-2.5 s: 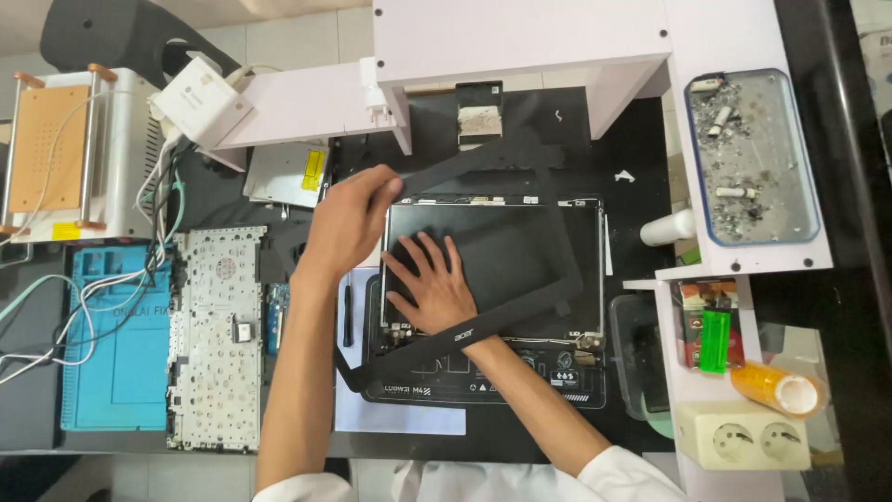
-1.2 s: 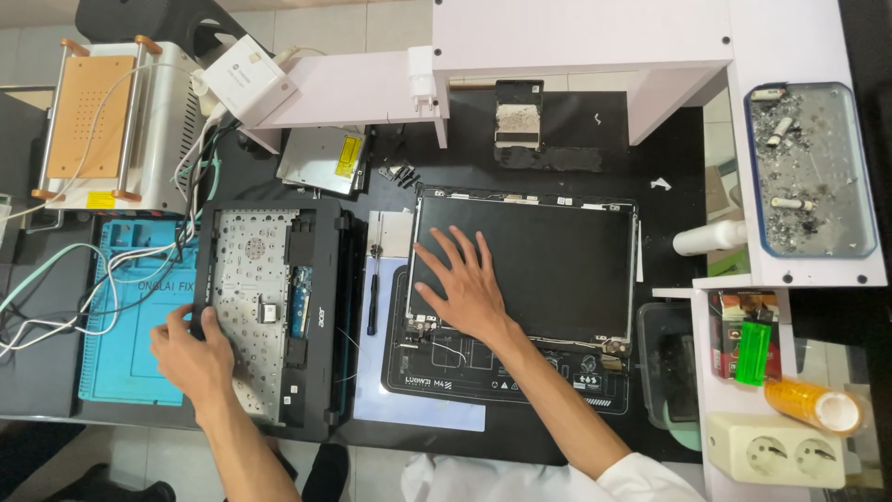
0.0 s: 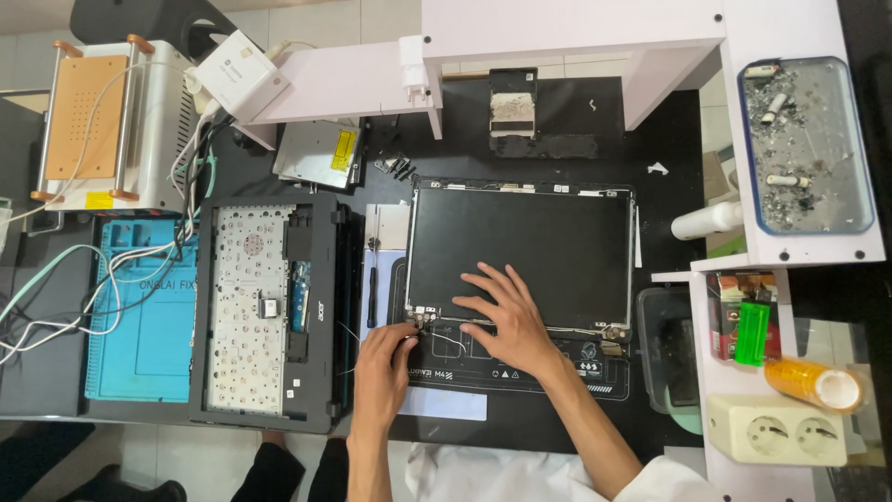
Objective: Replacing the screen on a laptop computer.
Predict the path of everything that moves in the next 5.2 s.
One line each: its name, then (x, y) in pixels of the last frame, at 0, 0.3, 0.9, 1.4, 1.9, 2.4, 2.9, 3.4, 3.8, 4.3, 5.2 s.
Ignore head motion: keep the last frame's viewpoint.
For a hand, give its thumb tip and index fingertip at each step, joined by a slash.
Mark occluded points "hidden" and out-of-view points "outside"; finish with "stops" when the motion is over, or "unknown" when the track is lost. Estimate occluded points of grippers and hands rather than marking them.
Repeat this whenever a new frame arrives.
black-handled screwdriver: (374, 276) (374, 276) (374, 276) (373, 273) (356, 301) (368, 346) (381, 336) (410, 321) (417, 313) (419, 317) (432, 318)
left hand: (411, 340)/(410, 328) (412, 338)/(411, 330) (413, 339)/(412, 330) (376, 296)/(365, 289) (341, 324)/(337, 316) (361, 354)/(353, 346) (378, 339)/(371, 335) (410, 305)/(393, 326) (421, 313)/(394, 322) (399, 330)/(395, 326) (388, 338)/(402, 311)
right hand: (463, 330)/(456, 304) (461, 330)/(456, 305) (461, 332)/(456, 307) (459, 336)/(454, 307) (447, 330)/(444, 308) (431, 330)/(436, 321) stops

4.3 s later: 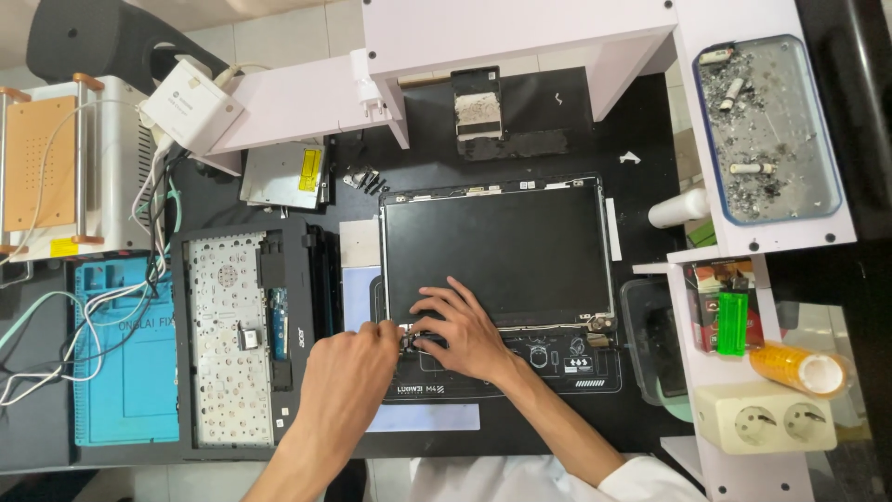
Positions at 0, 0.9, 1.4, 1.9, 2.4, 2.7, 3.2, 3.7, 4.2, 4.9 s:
black-handled screwdriver: (400, 335) (411, 336) (405, 335) (402, 339) (390, 342) (384, 343) (360, 355) (324, 392) (308, 398) (314, 392)
left hand: (381, 349)/(377, 347) (369, 360)/(380, 331) (371, 358)/(379, 334) (376, 356)/(375, 341) (370, 364)/(370, 346) (373, 355)/(356, 356) (355, 361)/(336, 372) (310, 407)/(307, 408) (291, 415)/(289, 417) (302, 406)/(301, 409)
right hand: (419, 345)/(415, 333) (421, 343)/(420, 331) (422, 344)/(419, 332) (422, 345)/(420, 331) (419, 343)/(413, 328) (419, 343)/(415, 328) (420, 338)/(420, 331) (407, 311)/(403, 306) (400, 244)/(390, 234) (397, 259)/(398, 255)

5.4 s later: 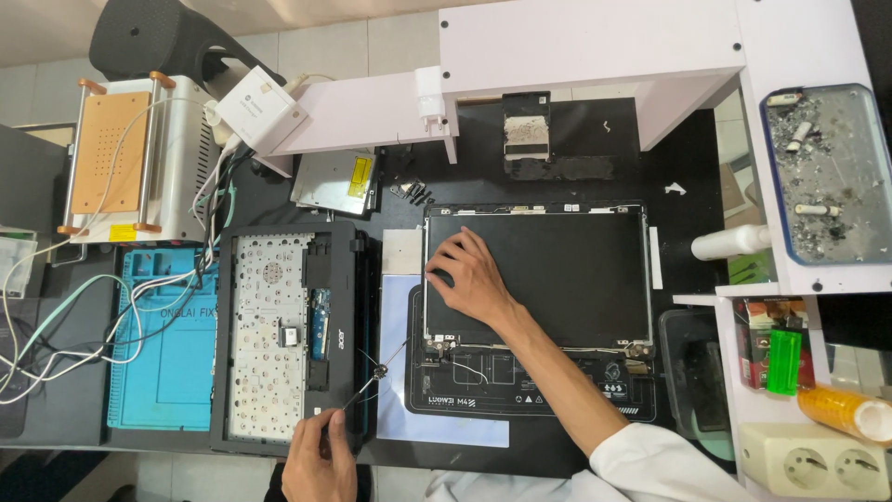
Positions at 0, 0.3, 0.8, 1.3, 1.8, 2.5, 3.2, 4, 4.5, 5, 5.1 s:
black-handled screwdriver: (353, 399) (351, 399) (354, 397) (353, 393) (347, 396) (350, 400) (388, 385) (402, 385) (423, 365) (437, 348) (436, 348)
left hand: (339, 412)/(336, 417) (337, 412)/(335, 416) (339, 413)/(337, 415) (337, 409)/(335, 412) (329, 414)/(327, 417) (337, 418)/(333, 416) (378, 402)/(366, 399) (397, 387)/(385, 394) (417, 370)/(413, 366) (429, 351)/(431, 348) (429, 352)/(432, 344)
right hand: (429, 277)/(431, 273) (427, 274)/(431, 270) (427, 270)/(430, 268) (428, 272)/(427, 271) (419, 256)/(419, 257) (409, 263)/(404, 258) (453, 355)/(451, 348) stops

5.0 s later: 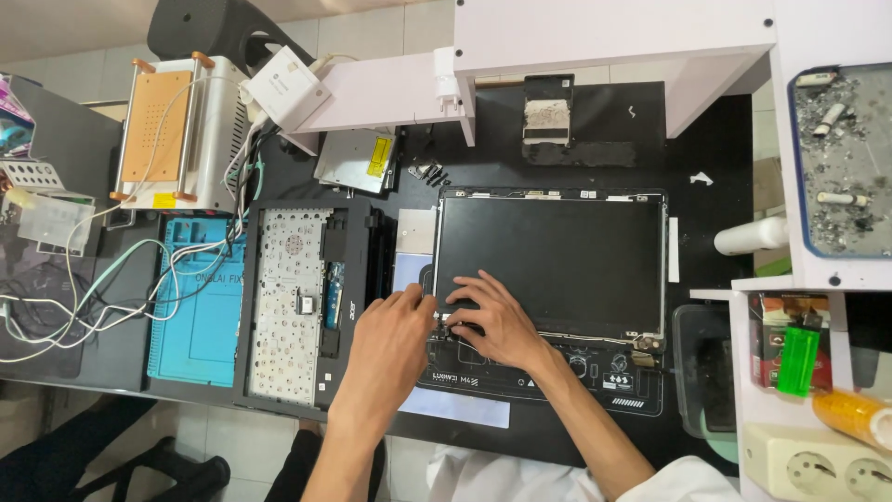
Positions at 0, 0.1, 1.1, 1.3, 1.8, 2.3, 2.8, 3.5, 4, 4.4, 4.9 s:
black-handled screwdriver: (432, 319) (431, 319) (435, 333) (433, 334) (429, 330) (428, 329) (420, 327) (356, 333) (331, 347) stops
left hand: (424, 322)/(426, 319) (424, 323)/(427, 315) (428, 335)/(413, 331) (423, 341)/(411, 335) (410, 346)/(412, 329) (416, 336)/(411, 328) (415, 330)/(395, 331) (341, 339)/(329, 349) (310, 353)/(302, 363) stops
right hand: (458, 333)/(451, 326) (457, 333)/(451, 327) (456, 334)/(457, 326) (456, 334)/(456, 326) (456, 334)/(457, 327) (458, 333)/(457, 326) (457, 335)/(454, 320) (441, 289)/(443, 286) (409, 242)/(406, 237) (399, 245)/(396, 239) (401, 237)/(395, 228)

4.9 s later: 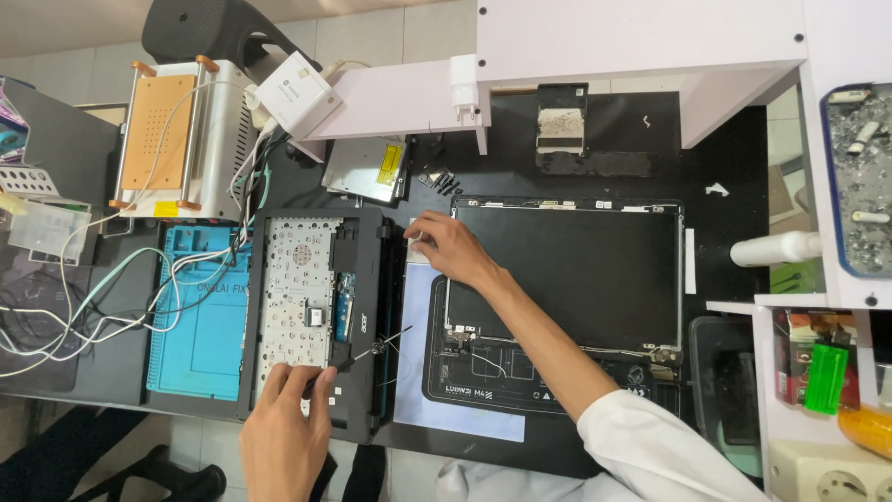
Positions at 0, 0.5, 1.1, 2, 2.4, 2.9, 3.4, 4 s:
black-handled screwdriver: (344, 364) (369, 353) (376, 288) (383, 283) (384, 283) (385, 283) (374, 307) (418, 355)
left hand: (327, 372)/(320, 381) (352, 360)/(344, 364) (371, 293)/(364, 294) (377, 290)/(370, 293) (377, 289)/(370, 293) (376, 293)/(369, 294) (361, 319)/(352, 314) (417, 359)/(403, 360)
right hand: (414, 246)/(408, 237) (455, 292)/(452, 280) (428, 267)/(424, 244) (424, 262)/(424, 241) (423, 250)/(424, 247) (421, 255)/(420, 251) (433, 260)/(426, 248) (471, 335)/(467, 325)

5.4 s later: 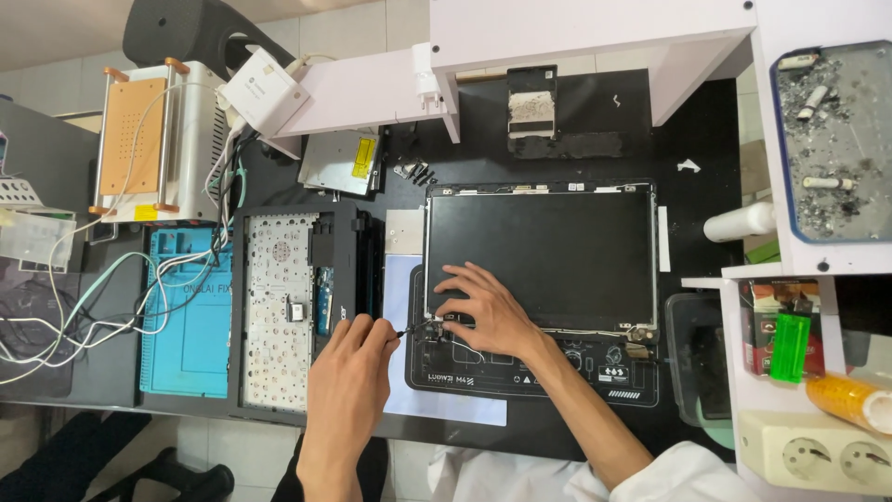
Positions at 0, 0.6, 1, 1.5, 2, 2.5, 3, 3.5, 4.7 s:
black-handled screwdriver: (399, 335) (409, 327) (415, 325) (415, 327) (409, 327) (411, 330) (413, 331) stops
left hand: (394, 342)/(385, 345) (403, 325)/(389, 333) (413, 325)/(391, 342) (403, 339)/(402, 335) (392, 336)/(392, 322) (397, 341)/(396, 329) (406, 331)/(398, 330) (410, 331)/(396, 334) (412, 327)/(390, 332)

